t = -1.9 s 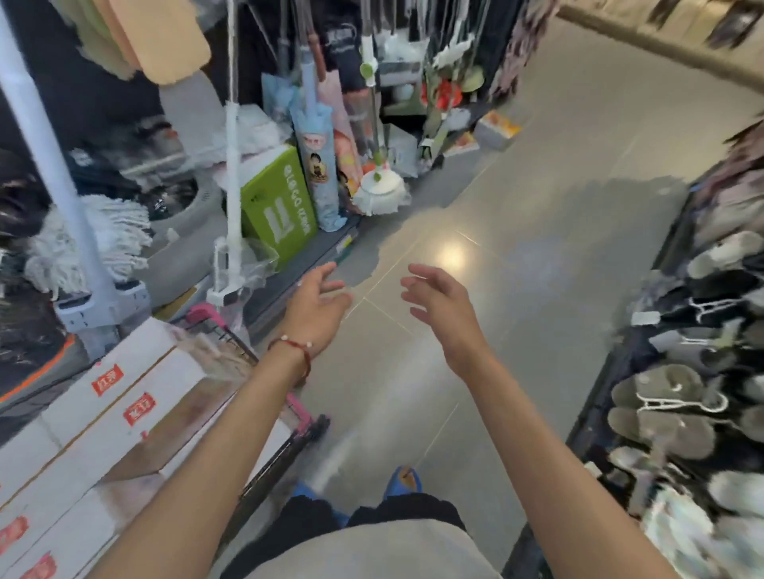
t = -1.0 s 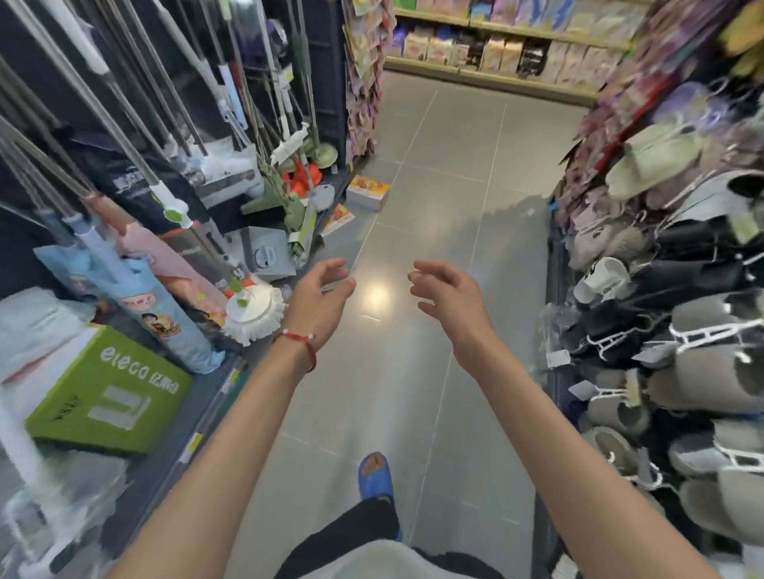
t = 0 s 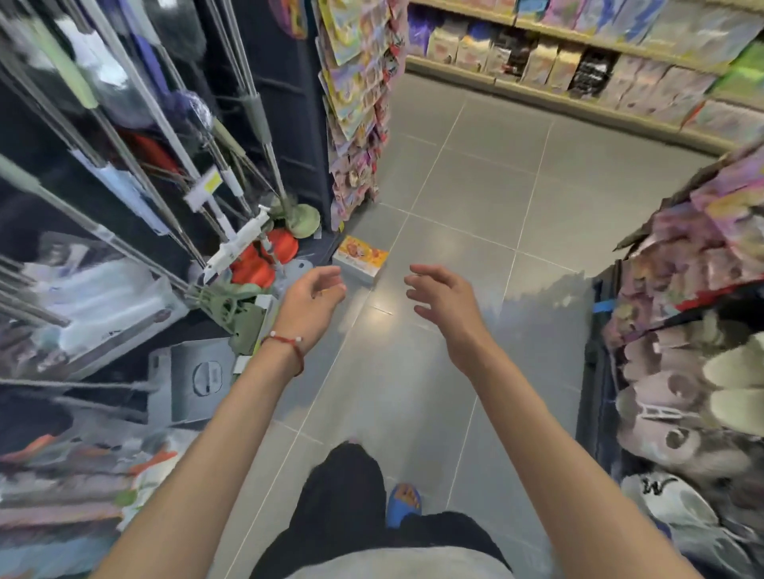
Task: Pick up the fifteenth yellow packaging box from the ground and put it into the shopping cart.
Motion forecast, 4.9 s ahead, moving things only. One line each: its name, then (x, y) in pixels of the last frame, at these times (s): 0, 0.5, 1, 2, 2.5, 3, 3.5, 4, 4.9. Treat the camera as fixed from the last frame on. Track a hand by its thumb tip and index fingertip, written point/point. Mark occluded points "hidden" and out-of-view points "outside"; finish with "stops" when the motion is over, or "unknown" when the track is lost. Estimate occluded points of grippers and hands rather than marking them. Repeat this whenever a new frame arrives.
yellow and white snack box: (359, 259) (359, 259) (359, 259) (359, 259) (361, 259) (373, 264) (380, 271) (385, 263) (403, 226)
left hand: (341, 287)/(342, 271) (345, 159)/(345, 155) (370, 147)/(370, 145) (358, 243)/(356, 243) (356, 253)/(339, 244) (360, 253)/(354, 257) (361, 250)/(366, 265) (365, 239)/(365, 256) (367, 219)/(364, 231)
right hand: (413, 280)/(408, 270) (400, 158)/(399, 157) (416, 148)/(412, 145) (384, 252)/(387, 256) (374, 262)/(379, 263) (387, 259)/(391, 261) (394, 245)/(391, 261) (401, 243)/(402, 254) (412, 189)/(414, 193)

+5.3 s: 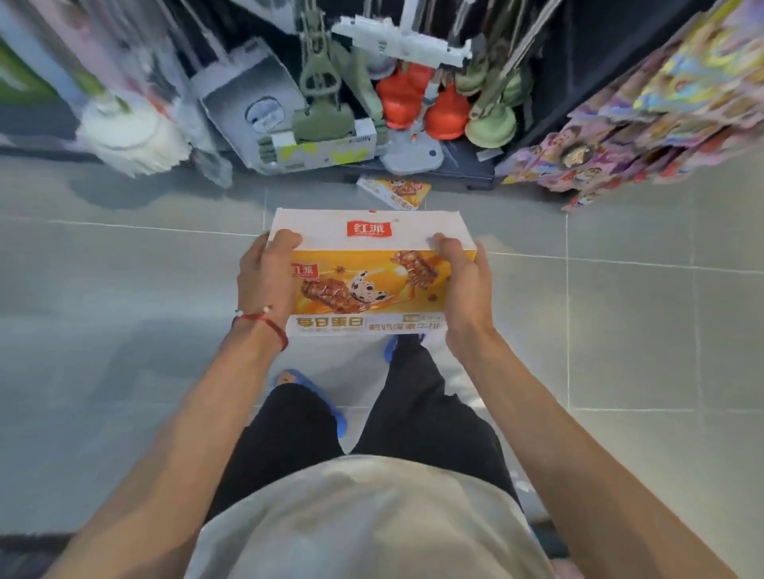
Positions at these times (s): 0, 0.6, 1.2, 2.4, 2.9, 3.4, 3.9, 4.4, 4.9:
yellow and white snack box: (369, 272) outside outside outside outside outside outside outside outside
left hand: (296, 237)/(302, 243) outside outside outside outside outside unknown
right hand: (434, 241)/(442, 236) outside outside outside outside outside outside outside outside

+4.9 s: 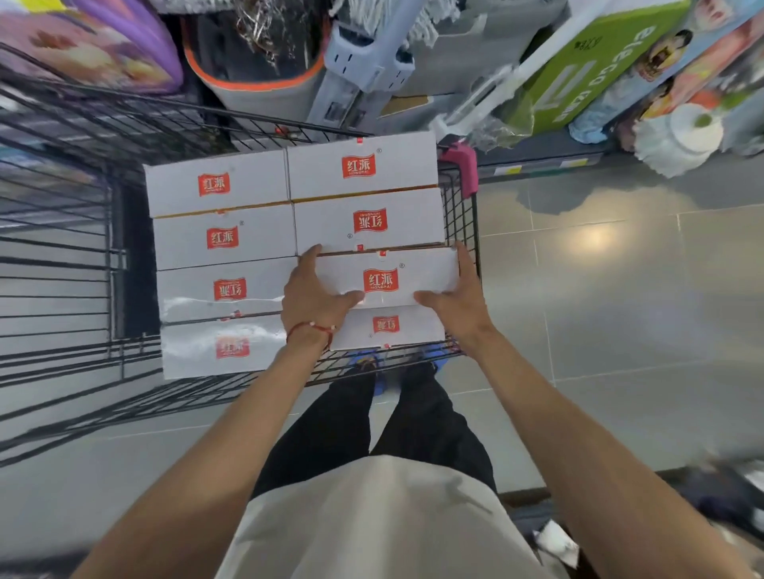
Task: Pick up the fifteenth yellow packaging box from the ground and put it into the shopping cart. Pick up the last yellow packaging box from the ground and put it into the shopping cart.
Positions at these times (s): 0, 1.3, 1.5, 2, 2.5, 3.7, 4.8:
left hand: (366, 287)/(319, 248) (336, 303)/(314, 251) (384, 301)/(370, 255) (607, 369)/(611, 331) outside outside outside
right hand: (410, 297)/(438, 249) (427, 294)/(444, 259) (481, 299)/(489, 273) (723, 448)/(738, 430) outside outside outside

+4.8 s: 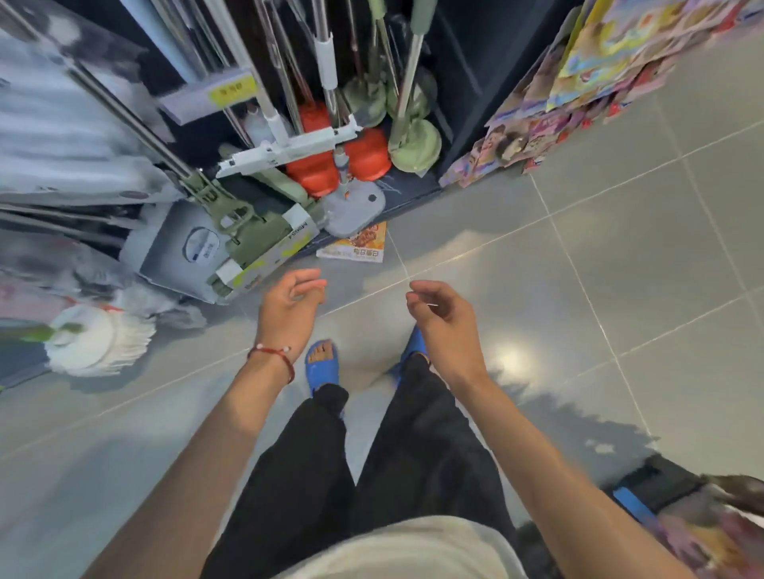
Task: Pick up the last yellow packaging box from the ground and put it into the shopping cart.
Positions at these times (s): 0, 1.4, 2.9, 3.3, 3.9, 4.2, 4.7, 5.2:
yellow and white snack box: (357, 244) (354, 245) (360, 277) (360, 311) (337, 413) outside outside outside
left hand: (318, 288)/(324, 274) (331, 250)/(321, 248) (342, 259)/(329, 268) (320, 293)/(311, 312) (298, 453)/(253, 458) outside outside outside
right hand: (414, 297)/(409, 285) (369, 252)/(378, 240) (373, 254)/(383, 257) (373, 271)/(389, 272) (354, 366)/(343, 321) (293, 526)/(265, 471) outside outside

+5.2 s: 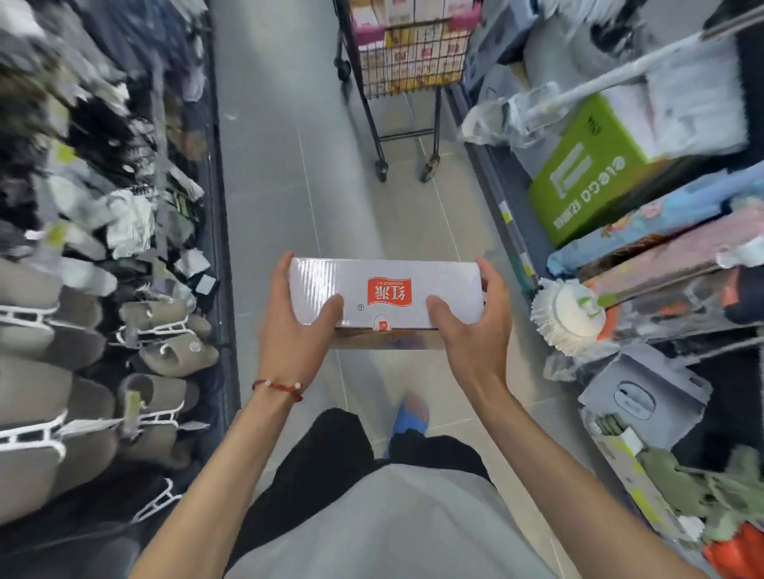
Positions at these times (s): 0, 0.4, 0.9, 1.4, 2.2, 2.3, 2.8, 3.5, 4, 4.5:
yellow and white snack box: (387, 301) (343, 150) outside outside outside outside outside outside stops
left hand: (334, 299)/(292, 253) (300, 148)/(264, 119) outside outside outside outside outside outside outside outside
right hand: (432, 299)/(474, 263) (378, 136)/(416, 111) outside outside outside outside outside outside outside outside

